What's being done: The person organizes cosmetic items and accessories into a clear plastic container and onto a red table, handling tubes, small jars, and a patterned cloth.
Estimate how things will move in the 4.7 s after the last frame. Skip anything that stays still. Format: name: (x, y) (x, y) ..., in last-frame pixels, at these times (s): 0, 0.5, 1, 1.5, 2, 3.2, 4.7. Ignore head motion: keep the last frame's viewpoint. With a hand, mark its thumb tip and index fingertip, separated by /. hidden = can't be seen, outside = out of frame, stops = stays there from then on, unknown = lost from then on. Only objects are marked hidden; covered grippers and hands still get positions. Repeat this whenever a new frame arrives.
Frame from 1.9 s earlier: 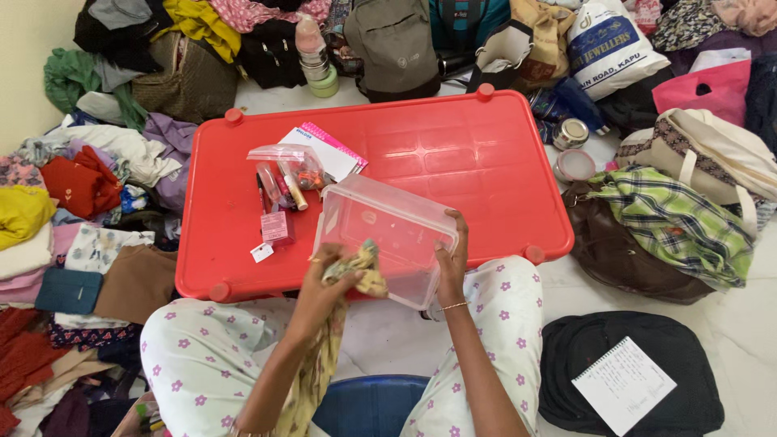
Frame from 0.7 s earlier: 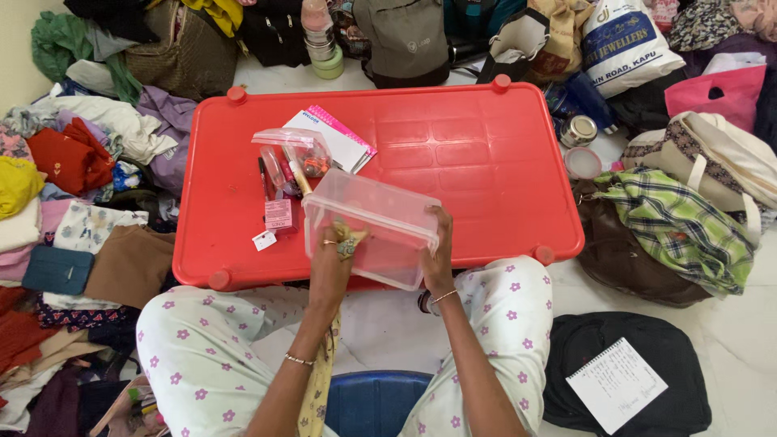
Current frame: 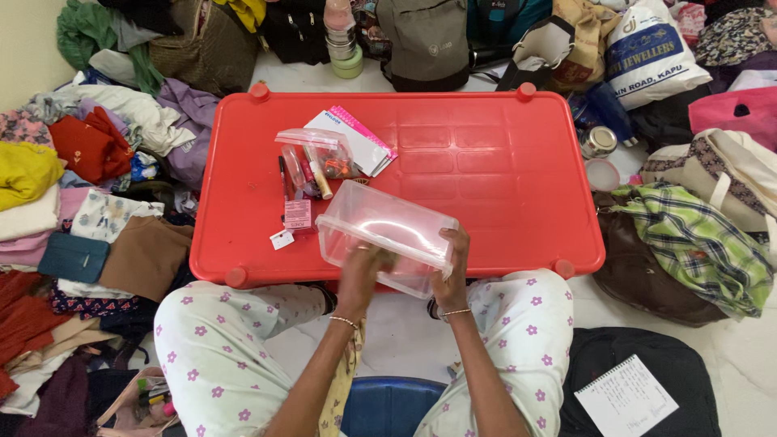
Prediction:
clear plastic container: (387, 238) (382, 240) (379, 240) (377, 243) (378, 241) (380, 241) (434, 241)
yellow patterned cloth: (347, 362) (331, 326) (340, 320) (357, 355) (347, 339) (350, 373) (348, 372)
left hand: (380, 256)/(383, 256) (380, 256)/(377, 246) (397, 265)/(403, 251) (411, 272)/(418, 262) (421, 275)/(425, 264) (407, 303)/(416, 304) (379, 278)/(394, 254)
right hand: (432, 268)/(441, 233) (425, 269)/(438, 237) (426, 269)/(438, 236) (425, 270)/(437, 237) (432, 268)/(437, 236) (428, 269)/(438, 235) (396, 244)/(395, 186)

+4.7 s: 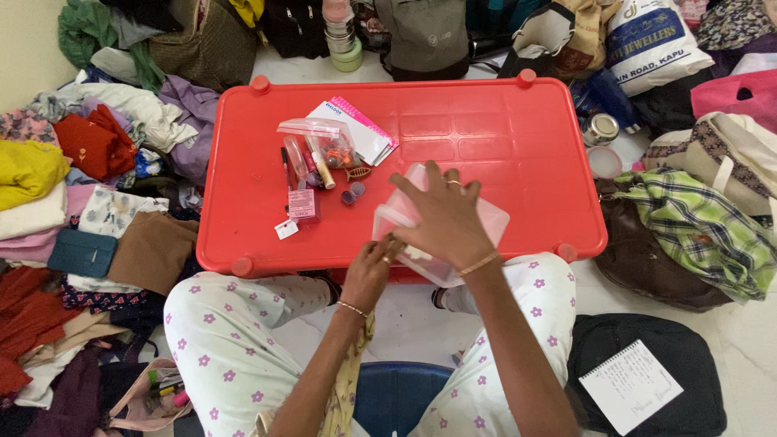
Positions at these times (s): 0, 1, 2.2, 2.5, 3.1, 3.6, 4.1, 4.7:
clear plastic container: (439, 223) (432, 200) (499, 195) (490, 187) stops
yellow patterned cloth: (353, 358) (370, 363) (336, 322) (350, 364) (340, 363) (346, 329) (343, 325) (350, 358)
small purple cosmetic jars: (352, 193) (352, 193) (352, 193) (352, 193) (352, 193) (352, 193) (361, 207) (434, 269)
left hand: (383, 266)/(398, 242) (417, 284)/(436, 271) (307, 255)/(308, 240) (379, 332)/(386, 300) (382, 320)/(391, 315) (330, 261)/(344, 261) (329, 260)/(339, 259) (390, 315)/(396, 315)
right hand: (400, 230)/(399, 172) (438, 233)/(484, 197) (512, 220)/(514, 225) (508, 223)/(518, 225) (440, 251)/(441, 238) (400, 256)/(402, 239) (358, 207)/(360, 192) (442, 263)/(436, 254)

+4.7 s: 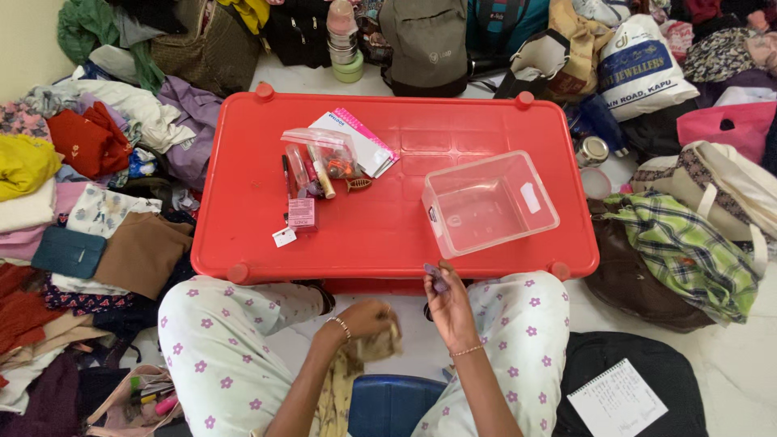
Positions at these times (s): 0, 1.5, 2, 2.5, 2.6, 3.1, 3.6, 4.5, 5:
yellow patterned cloth: (350, 364) (358, 331) (357, 327) (365, 315) (372, 327) (412, 316) (411, 323) (379, 329) (386, 346)
small purple cosmetic jars: (437, 279) (419, 277) (422, 279) (442, 275) (444, 276) (454, 276) (448, 274) (454, 273) (447, 270)
left hand: (391, 323)/(397, 323) (364, 264)/(354, 244) (394, 285)/(397, 252) (402, 299)/(427, 271) (422, 305)/(446, 278) (426, 288)/(418, 278) (406, 289)/(411, 288) (390, 270)/(392, 266) (389, 290)/(396, 290)
right hand: (445, 273)/(440, 264) (424, 266)/(414, 259) (432, 260)/(409, 254) (458, 255)/(436, 252) (453, 259)/(433, 258) (471, 257)/(449, 265) (463, 257)/(441, 272) (464, 254)/(451, 277) (458, 257)/(437, 255)

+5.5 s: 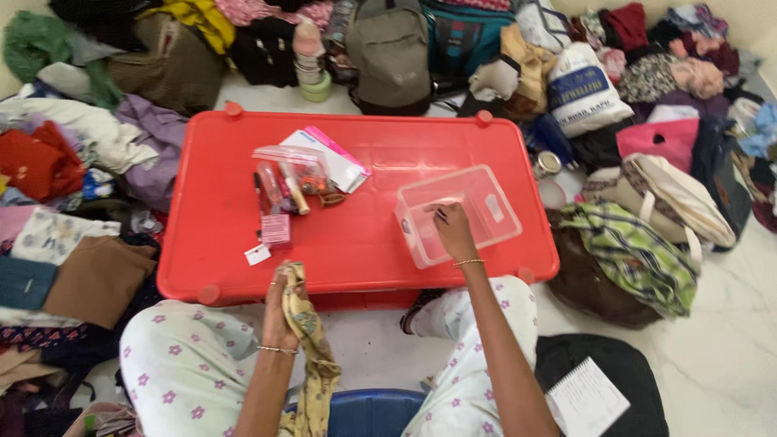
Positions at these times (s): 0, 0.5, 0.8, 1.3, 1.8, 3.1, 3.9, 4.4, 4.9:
yellow patterned cloth: (311, 342) (313, 348) (317, 348) (319, 349) (321, 347) (341, 361) (338, 379) (335, 370) (322, 380)
small purple cosmetic jars: (442, 216) (425, 220) (414, 222) stops
brown hair claw clip: (331, 199) (331, 199) (331, 199) (338, 215) (353, 234) (362, 297) (374, 289) (350, 287) (352, 293)
left hand: (282, 276)/(287, 265) (280, 274)/(286, 265) (287, 274)/(292, 266) (293, 275)/(295, 270) (298, 279)/(302, 268) (353, 284)/(352, 282) (372, 292)/(373, 276) (340, 277)/(340, 282) (336, 279)/(334, 274)
right hand: (438, 215)/(428, 211) (422, 215)/(422, 209) (350, 209)/(349, 202) (350, 221)/(344, 211) (343, 240)/(345, 214) (372, 282)/(359, 284) (381, 281)/(369, 276) (357, 288)/(348, 282) (364, 286)/(352, 286)

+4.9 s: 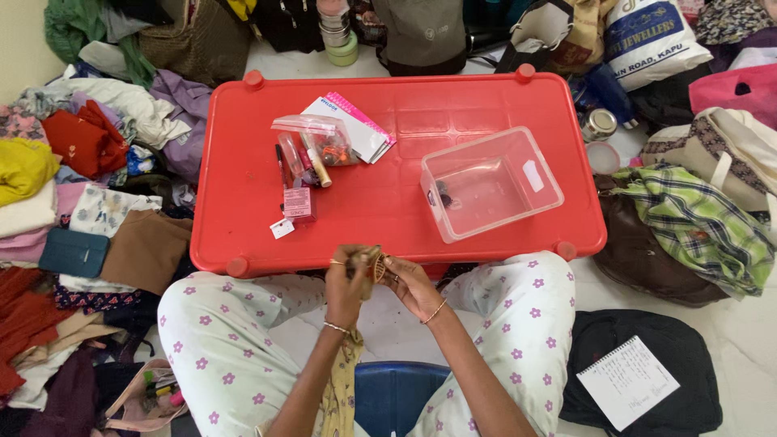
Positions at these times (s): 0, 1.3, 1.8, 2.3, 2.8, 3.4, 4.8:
yellow patterned cloth: (346, 352) (338, 348) (333, 331) (355, 335) (351, 335) (347, 356) (325, 319)
brown hair claw clip: (379, 268) (398, 263) (399, 265) (382, 250) (382, 258) (392, 256) hidden
left hand: (362, 254)/(360, 249) (369, 253)/(369, 244) (383, 269)/(391, 246) (372, 257)/(374, 244) (371, 263)/(376, 253) (372, 260)/(377, 246) (277, 251)/(277, 240)
right hand: (391, 261)/(379, 261) (390, 263)/(391, 252) (402, 258)/(395, 248) (397, 255)/(395, 248) (394, 260)/(391, 256) (408, 256)/(399, 254) (418, 186)/(423, 174)

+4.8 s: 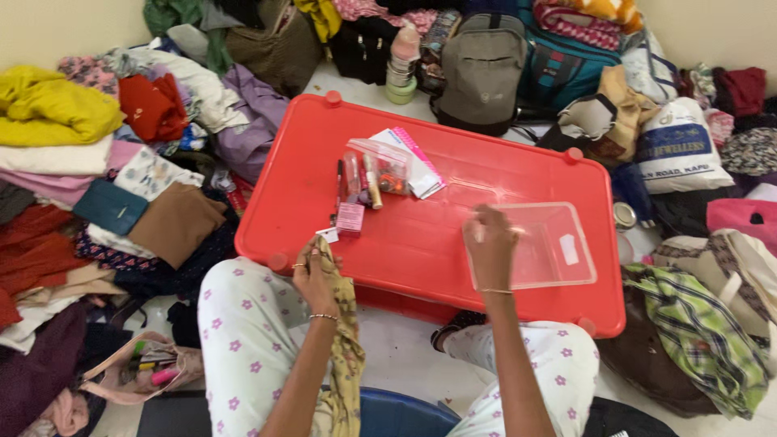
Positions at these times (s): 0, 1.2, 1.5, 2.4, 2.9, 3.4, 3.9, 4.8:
yellow patterned cloth: (345, 328) (351, 368) (364, 334) (367, 330) (376, 320) (368, 327) (392, 351) (381, 328)
small pink box: (350, 218) (434, 287) (440, 286) (442, 285) (437, 295) (436, 287) (426, 290) (508, 256)
left hand: (316, 251)/(318, 240) (400, 278)/(404, 252) (380, 264)/(377, 253) (427, 281)/(436, 265) (426, 291)/(437, 274) (423, 302)/(438, 285) (410, 287)/(422, 269) (373, 270)/(386, 264)
right hand: (467, 224)/(473, 214) (416, 298)/(446, 260) (445, 294)/(460, 261) (453, 279)/(430, 273) (446, 284)/(430, 278) (449, 283)/(428, 275) (422, 297)/(432, 275) (494, 275)/(525, 244)

